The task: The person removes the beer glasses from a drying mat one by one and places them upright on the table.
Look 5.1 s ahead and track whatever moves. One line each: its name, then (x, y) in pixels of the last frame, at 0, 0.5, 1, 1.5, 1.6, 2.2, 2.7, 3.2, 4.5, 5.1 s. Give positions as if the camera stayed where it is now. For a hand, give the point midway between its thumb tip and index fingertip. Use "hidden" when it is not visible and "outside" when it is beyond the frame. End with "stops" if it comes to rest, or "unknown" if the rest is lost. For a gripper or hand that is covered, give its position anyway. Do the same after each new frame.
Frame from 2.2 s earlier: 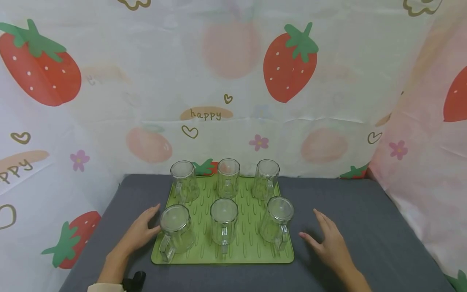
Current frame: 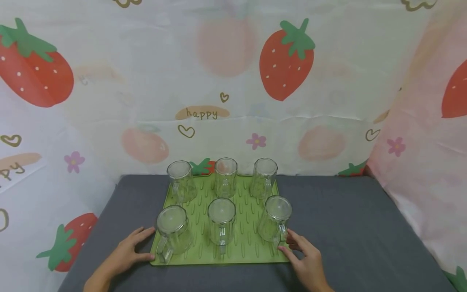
clear glass beer mug: (275, 219) (275, 219) (275, 219) (276, 219) (276, 219) (278, 217) (279, 213) (286, 204) (291, 178) (292, 176)
right hand: (276, 232) (274, 232) (272, 232) (275, 231) (276, 231) (285, 227) (289, 221) (295, 212) (301, 189) (303, 187)

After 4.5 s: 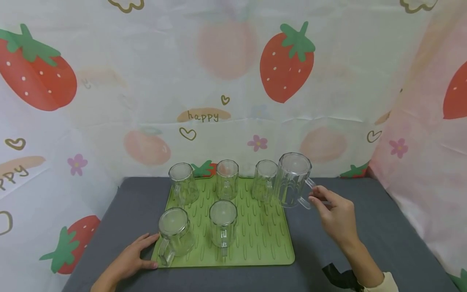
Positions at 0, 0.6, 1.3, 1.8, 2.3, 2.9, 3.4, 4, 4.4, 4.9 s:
clear glass beer mug: (293, 179) (294, 177) (288, 177) (283, 174) (279, 173) (276, 174) (275, 174) (271, 176) (267, 180) (263, 185)
right hand: (302, 191) (304, 189) (300, 190) (298, 189) (295, 187) (289, 188) (289, 188) (286, 190) (282, 193) (278, 197)

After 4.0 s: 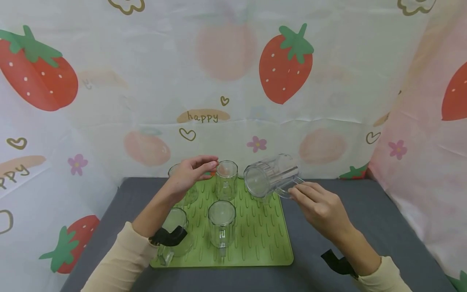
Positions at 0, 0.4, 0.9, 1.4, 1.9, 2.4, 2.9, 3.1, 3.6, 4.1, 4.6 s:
clear glass beer mug: (270, 177) (266, 181) (261, 185) (258, 188) (257, 188) (254, 185) (253, 183) (252, 183) (253, 183) (252, 187) (252, 190)
left hand: (216, 160) (233, 162) (244, 167) (251, 172) (252, 173) (247, 174) (246, 176) (246, 176) (245, 176) (244, 179) (243, 182)
right hand: (284, 190) (281, 193) (277, 197) (274, 200) (273, 201) (268, 203) (270, 199) (272, 196) (276, 188) (284, 181) (282, 183)

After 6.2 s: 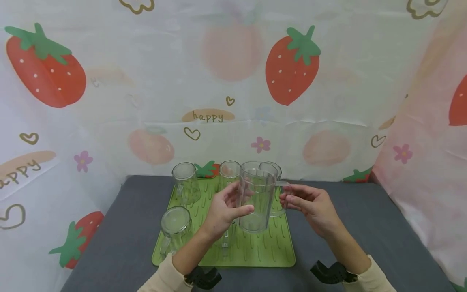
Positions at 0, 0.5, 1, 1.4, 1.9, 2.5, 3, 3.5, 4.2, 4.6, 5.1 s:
clear glass beer mug: (257, 197) (257, 199) (258, 200) (255, 199) (253, 199) (265, 190) (278, 178) (294, 171) (308, 163) (314, 163) (319, 163)
left hand: (247, 189) (246, 190) (246, 190) (243, 191) (242, 190) (240, 187) (225, 184) (206, 183) (175, 186) (160, 190) (154, 199)
right hand: (279, 190) (279, 193) (278, 193) (277, 192) (274, 192) (286, 186) (298, 180) (313, 175) (324, 171) (327, 171) (331, 171)

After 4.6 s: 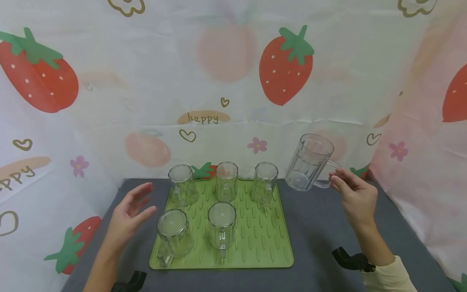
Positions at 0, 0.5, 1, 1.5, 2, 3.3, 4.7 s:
clear glass beer mug: (309, 162) (315, 162) (316, 161) (318, 166) (316, 171) (308, 176) (307, 176)
left hand: (156, 193) (150, 202) (156, 214) (162, 226) (163, 234) (163, 242) (163, 243)
right hand: (323, 170) (327, 171) (324, 171) (323, 175) (319, 179) (310, 184) (307, 190)

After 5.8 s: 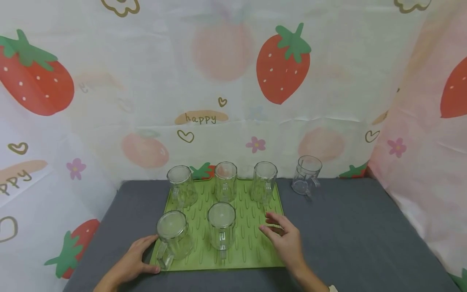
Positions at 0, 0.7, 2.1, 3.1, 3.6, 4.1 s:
right hand: (257, 214) (232, 228) (214, 242) (215, 243) (218, 243) (228, 241)

